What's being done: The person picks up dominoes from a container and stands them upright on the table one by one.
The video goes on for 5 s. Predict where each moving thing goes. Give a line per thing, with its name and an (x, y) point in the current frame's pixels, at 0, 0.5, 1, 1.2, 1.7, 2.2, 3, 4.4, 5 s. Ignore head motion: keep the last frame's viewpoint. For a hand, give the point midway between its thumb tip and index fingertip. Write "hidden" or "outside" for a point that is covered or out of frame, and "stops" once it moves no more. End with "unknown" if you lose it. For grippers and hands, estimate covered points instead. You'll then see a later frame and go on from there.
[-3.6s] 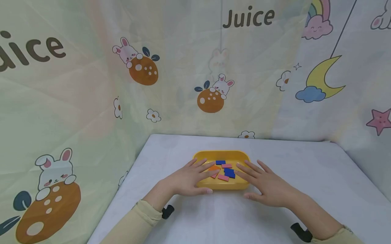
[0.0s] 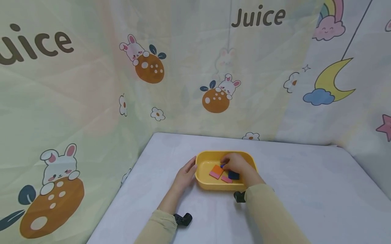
blue domino: (223, 165) (227, 156) (258, 157) (265, 164) (269, 174) stops
right hand: (223, 167) (227, 159) (258, 156) (265, 162) (270, 173) (271, 176) (270, 175) (224, 159) (219, 165)

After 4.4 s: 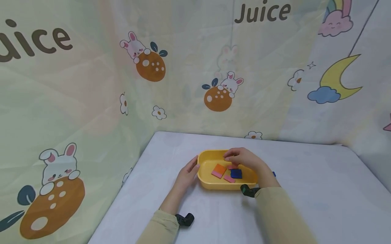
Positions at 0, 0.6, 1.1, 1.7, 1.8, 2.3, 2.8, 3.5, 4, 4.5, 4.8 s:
orange domino: (221, 167) (221, 166) (221, 162) (221, 163) (221, 164) (222, 159) (228, 155) (252, 152) (272, 159) (281, 166) (284, 170)
right hand: (226, 159) (222, 165) (222, 164) (222, 166) (223, 166) (224, 161) (231, 157) (252, 154) (271, 161) (280, 168) (283, 173)

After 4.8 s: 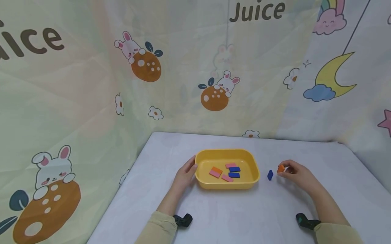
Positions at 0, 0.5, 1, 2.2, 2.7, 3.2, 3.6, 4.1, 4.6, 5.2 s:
right hand: (280, 171) (282, 176) (282, 177) (272, 159) (248, 152) (230, 154) (220, 163) (217, 167) (217, 163) (215, 168)

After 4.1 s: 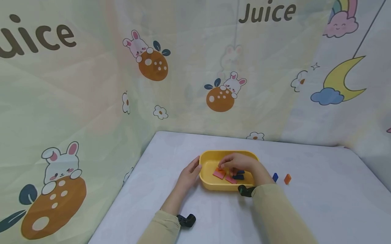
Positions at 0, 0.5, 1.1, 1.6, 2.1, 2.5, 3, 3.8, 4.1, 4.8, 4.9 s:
orange domino: (221, 170) (220, 168) (219, 168) (219, 167) (221, 162) (233, 153) (256, 157) (296, 167) (299, 174) (299, 180) (300, 180)
right hand: (222, 169) (221, 164) (220, 169) (221, 170) (223, 166) (232, 158) (256, 160) (297, 169) (302, 176) (302, 181) (302, 181)

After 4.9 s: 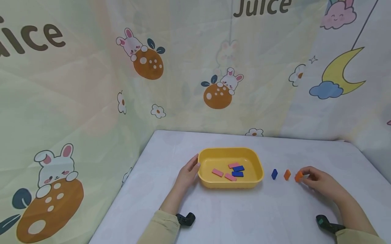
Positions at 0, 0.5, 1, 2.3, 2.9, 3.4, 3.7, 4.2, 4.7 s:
pink domino: (218, 173) (218, 173) (218, 173) (218, 173) (218, 173) (216, 172) (215, 172) (216, 171) (216, 161)
right hand: (302, 177) (301, 177) (302, 168) (230, 156) (218, 164) (216, 172) (217, 174) (217, 173) (218, 164)

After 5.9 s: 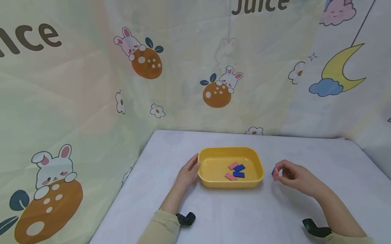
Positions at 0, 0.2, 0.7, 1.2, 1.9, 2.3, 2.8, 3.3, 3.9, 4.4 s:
pink domino: (276, 174) (278, 178) (280, 186) (280, 189) (281, 189) (281, 189) (281, 189) (281, 189) hidden hidden
right hand: (277, 177) (280, 181) (283, 189) (282, 192) (283, 192) (285, 185) (269, 170) (241, 160) (229, 166) (230, 167)

